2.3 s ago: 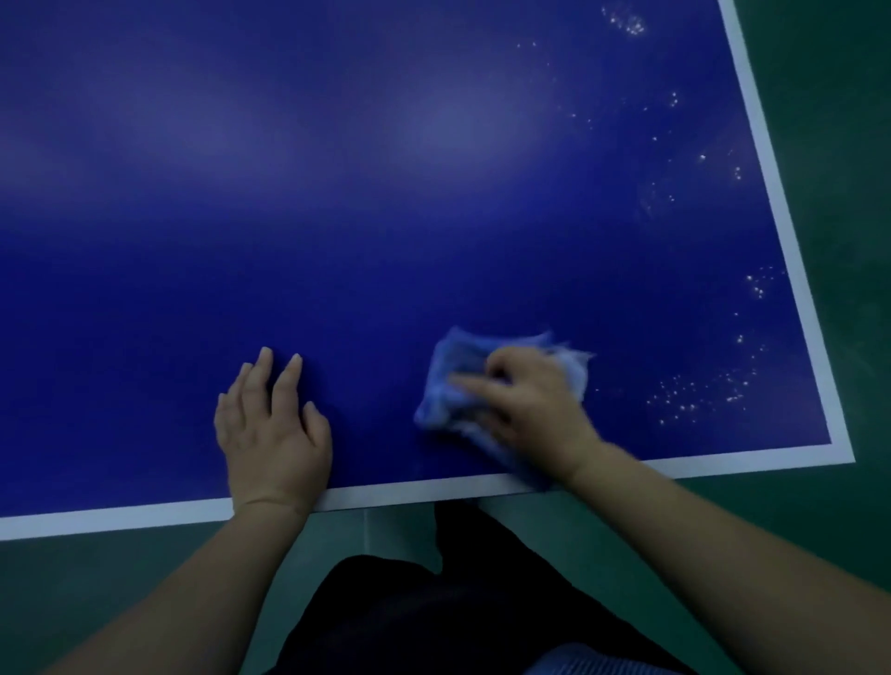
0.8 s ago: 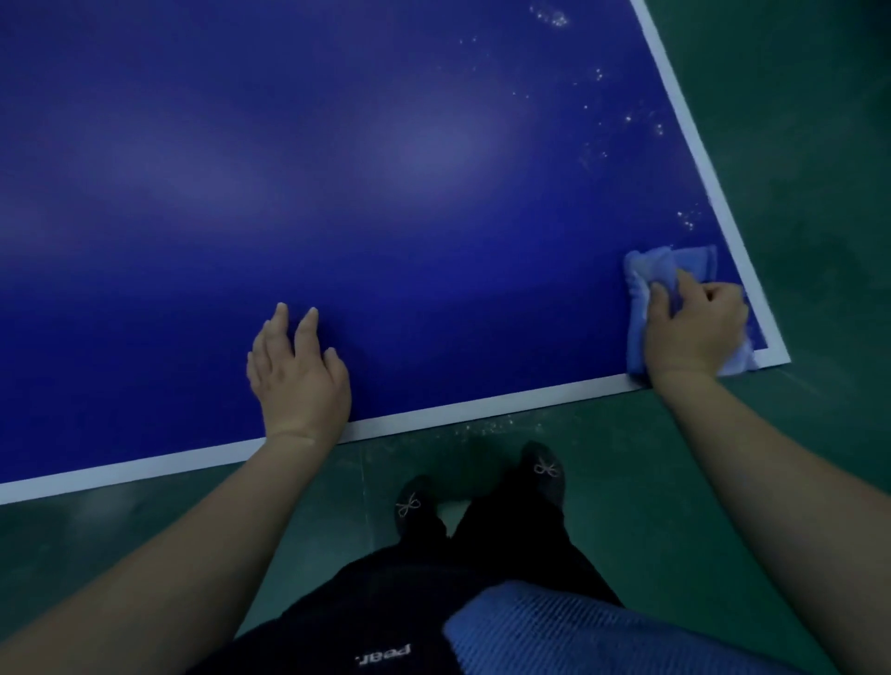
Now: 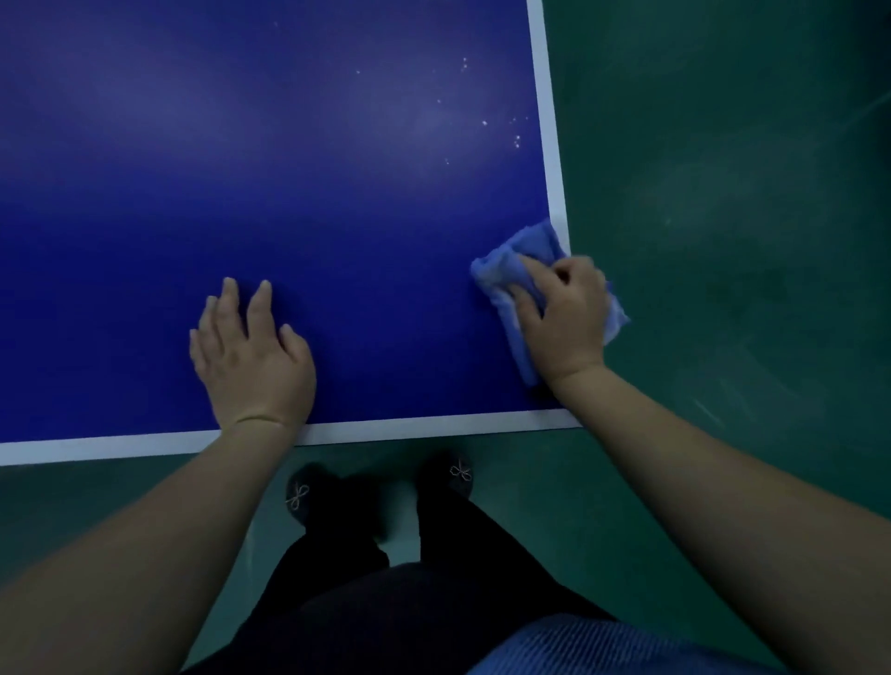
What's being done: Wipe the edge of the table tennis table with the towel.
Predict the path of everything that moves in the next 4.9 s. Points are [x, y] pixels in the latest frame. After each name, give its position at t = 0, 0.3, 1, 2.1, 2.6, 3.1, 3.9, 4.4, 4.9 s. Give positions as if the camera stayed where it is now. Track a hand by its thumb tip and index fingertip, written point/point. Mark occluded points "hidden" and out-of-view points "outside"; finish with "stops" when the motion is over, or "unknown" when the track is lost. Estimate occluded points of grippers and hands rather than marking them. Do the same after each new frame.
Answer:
blue towel: [543, 296] [498, 302] [541, 277] [447, 214] [499, 226] [527, 281] [509, 186] [464, 70] [401, 84]
left hand: [282, 329]/[258, 289] [279, 329]/[256, 287] [281, 331]/[257, 288] [355, 328]/[311, 309] [353, 323]/[310, 305] [354, 321]/[310, 306] [352, 320]/[308, 305] [371, 189]/[324, 184] [371, 196]/[326, 193]
right hand: [518, 287]/[522, 265] [467, 305]/[466, 276] [515, 254]/[526, 240] [430, 234]/[411, 228] [478, 247]/[462, 242] [510, 304]/[492, 295] [483, 196]/[468, 177] [445, 83]/[431, 72] [392, 106]/[365, 100]

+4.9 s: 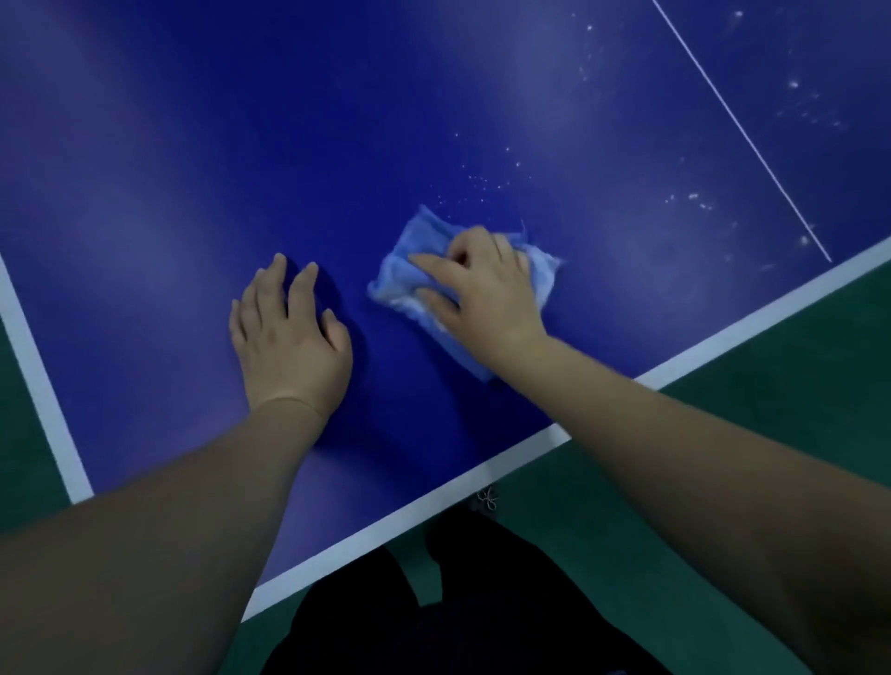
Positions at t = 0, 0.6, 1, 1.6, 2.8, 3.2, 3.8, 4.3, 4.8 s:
blue towel: [462, 284] [515, 158] [437, 122] [491, 67] [522, 297] [548, 313] [654, 246] [730, 161] [674, 103]
left hand: [321, 314]/[303, 269] [321, 315]/[303, 271] [321, 316]/[304, 273] [323, 317]/[306, 277] [323, 321]/[306, 275] [323, 318]/[307, 273] [318, 318]/[302, 273] [436, 218]/[405, 181] [432, 221]/[399, 186]
right hand: [427, 287]/[422, 258] [481, 140]/[491, 119] [402, 112]/[408, 93] [460, 34]/[476, 25] [493, 289]/[495, 267] [518, 303]/[525, 278] [625, 231]/[630, 211] [704, 136]/[712, 120] [647, 79]/[656, 64]

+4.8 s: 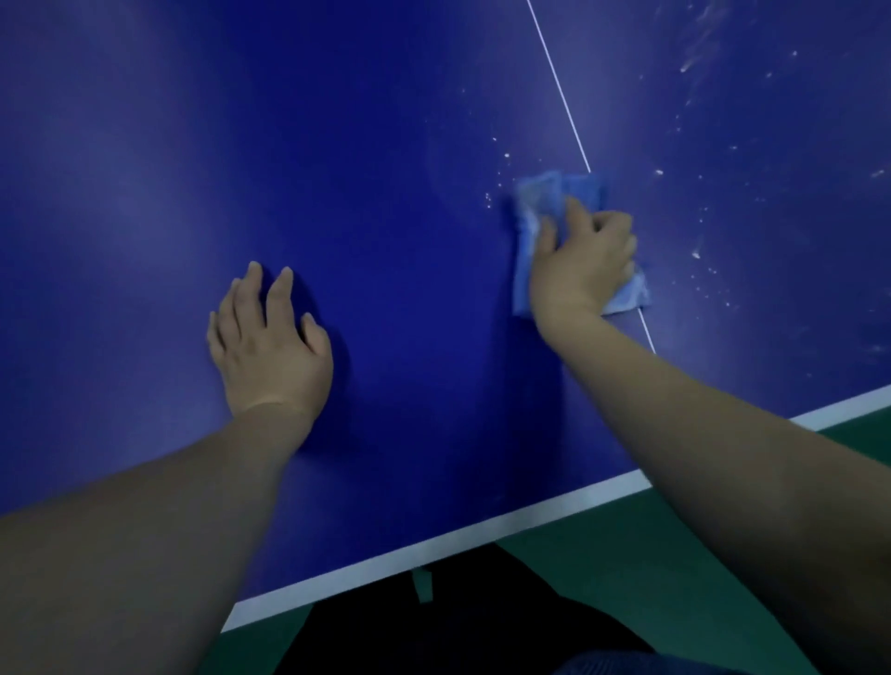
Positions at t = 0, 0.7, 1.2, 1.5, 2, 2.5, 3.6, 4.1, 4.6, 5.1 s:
blue towel: [575, 248] [556, 121] [497, 92] [508, 73] [468, 95] [520, 145] [480, 412] [495, 449] [641, 440] [705, 391]
left hand: [299, 320]/[276, 277] [299, 326]/[276, 282] [301, 326]/[278, 283] [301, 325]/[278, 283] [304, 325]/[281, 283] [303, 325]/[280, 281] [297, 334]/[286, 291] [233, 518]/[228, 467] [241, 522]/[234, 468] [479, 393]/[458, 351]
right hand: [549, 221]/[565, 205] [536, 89]/[551, 88] [465, 69]/[481, 61] [480, 47]/[495, 44] [435, 76]/[445, 59] [487, 122]/[496, 101] [449, 406]/[454, 371] [465, 435]/[476, 406] [617, 418]/[634, 407] [671, 375]/[678, 352]

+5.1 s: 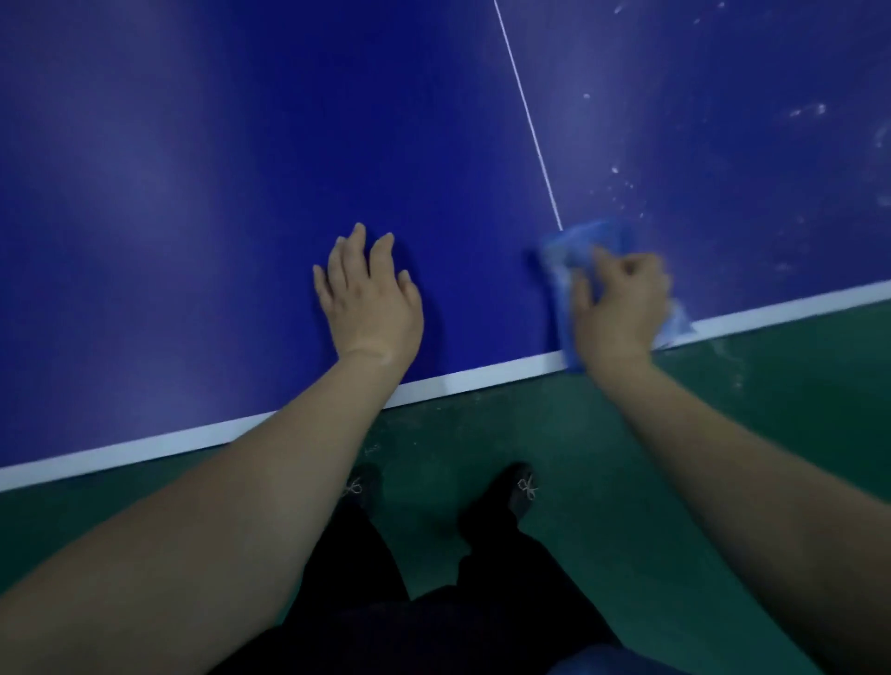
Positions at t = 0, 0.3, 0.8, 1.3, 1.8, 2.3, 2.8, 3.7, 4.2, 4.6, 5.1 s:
blue towel: [610, 292] [647, 223] [649, 165] [631, 159] [602, 132] [556, 83] [498, 13] [551, 51] [576, 107] [618, 156] [626, 183]
left hand: [394, 273]/[379, 236] [396, 269]/[378, 235] [392, 269]/[374, 234] [397, 270]/[374, 239] [387, 264]/[367, 229] [406, 178]/[370, 155] [406, 176]/[369, 158] [398, 188]/[367, 159] [400, 184]/[370, 157] stops
right hand: [578, 275]/[589, 257] [618, 208]/[620, 188] [623, 144]/[631, 131] [606, 141]/[615, 127] [579, 116]/[585, 102] [531, 71]/[528, 58] [476, 8]/outside [528, 48]/[525, 36] [552, 105]/[546, 88] [593, 149]/[595, 130] [603, 179]/[599, 158]

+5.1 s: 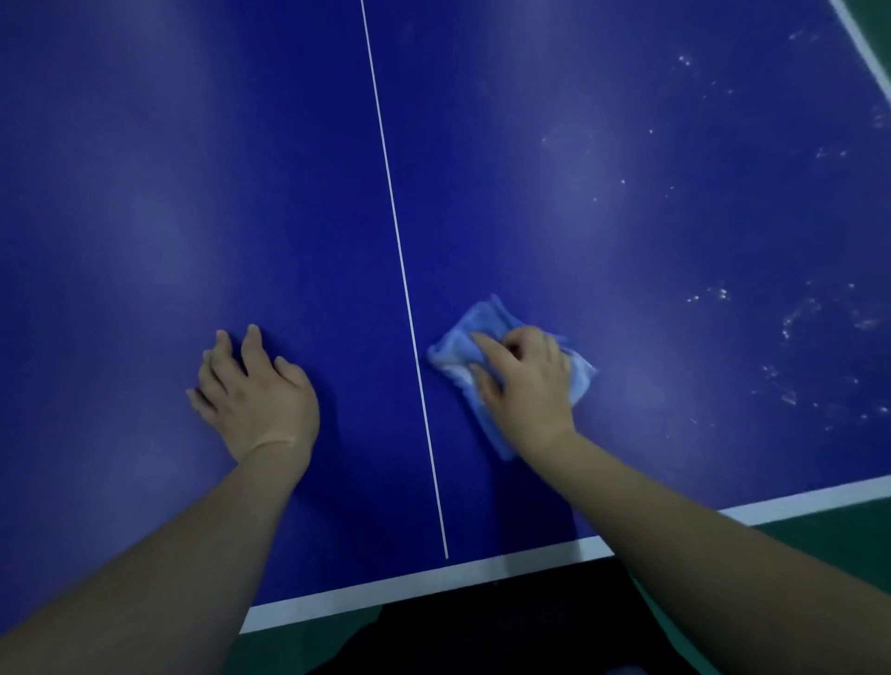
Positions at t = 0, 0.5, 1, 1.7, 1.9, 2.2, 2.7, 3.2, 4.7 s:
blue towel: [507, 372] [505, 383] [533, 421] [589, 387] [630, 454] [602, 442] [626, 440] [702, 441] [792, 288]
left hand: [276, 366]/[248, 337] [276, 366]/[245, 337] [360, 459]/[342, 417] [361, 456]/[344, 415] [363, 456]/[345, 417] [361, 459]/[345, 417] [361, 457]/[346, 418] [359, 459]/[344, 418] [590, 426]/[572, 386]
right hand: [482, 367]/[482, 342] [480, 380]/[479, 353] [505, 412]/[503, 386] [563, 370]/[566, 347] [603, 434]/[612, 406] [577, 429]/[576, 404] [601, 425]/[601, 399] [681, 424]/[686, 400] [768, 280]/[761, 263]

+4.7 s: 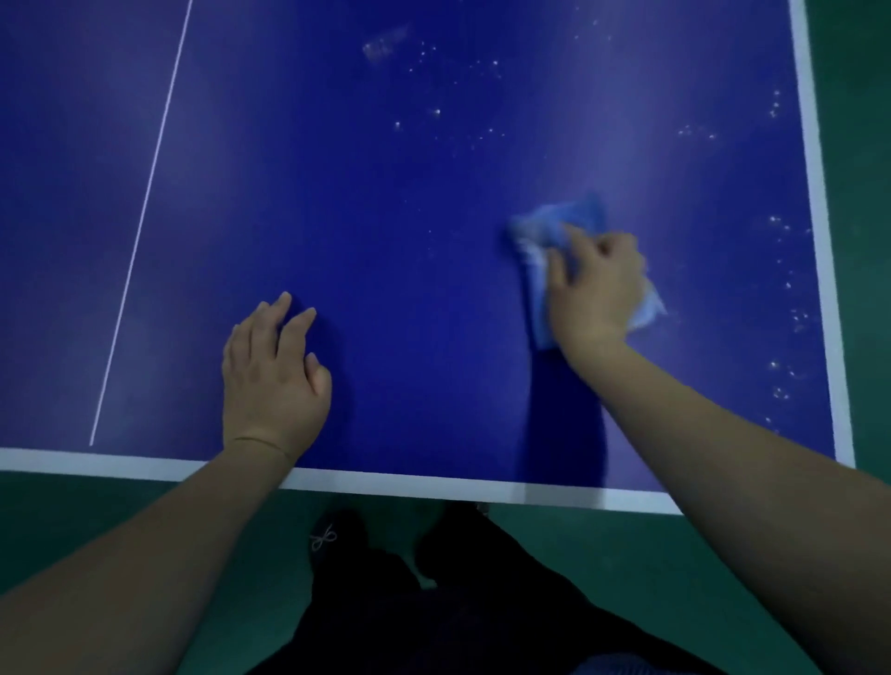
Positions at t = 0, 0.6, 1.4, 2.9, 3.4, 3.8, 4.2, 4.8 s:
blue towel: [579, 271] [507, 243] [522, 179] [672, 417] [749, 423] [729, 430] [753, 420] [759, 287]
left hand: [304, 360]/[301, 316] [305, 360]/[300, 316] [306, 363]/[303, 317] [305, 360]/[304, 316] [311, 365]/[311, 317] [536, 376]/[527, 333] [533, 374]/[520, 332] [538, 375]/[516, 332]
right hand: [551, 255]/[559, 237] [479, 224]/[490, 206] [498, 158]/[508, 140] [661, 384]/[677, 372] [731, 391]/[749, 375] [710, 416]/[707, 389] [726, 420]/[711, 394] [735, 285]/[727, 263]

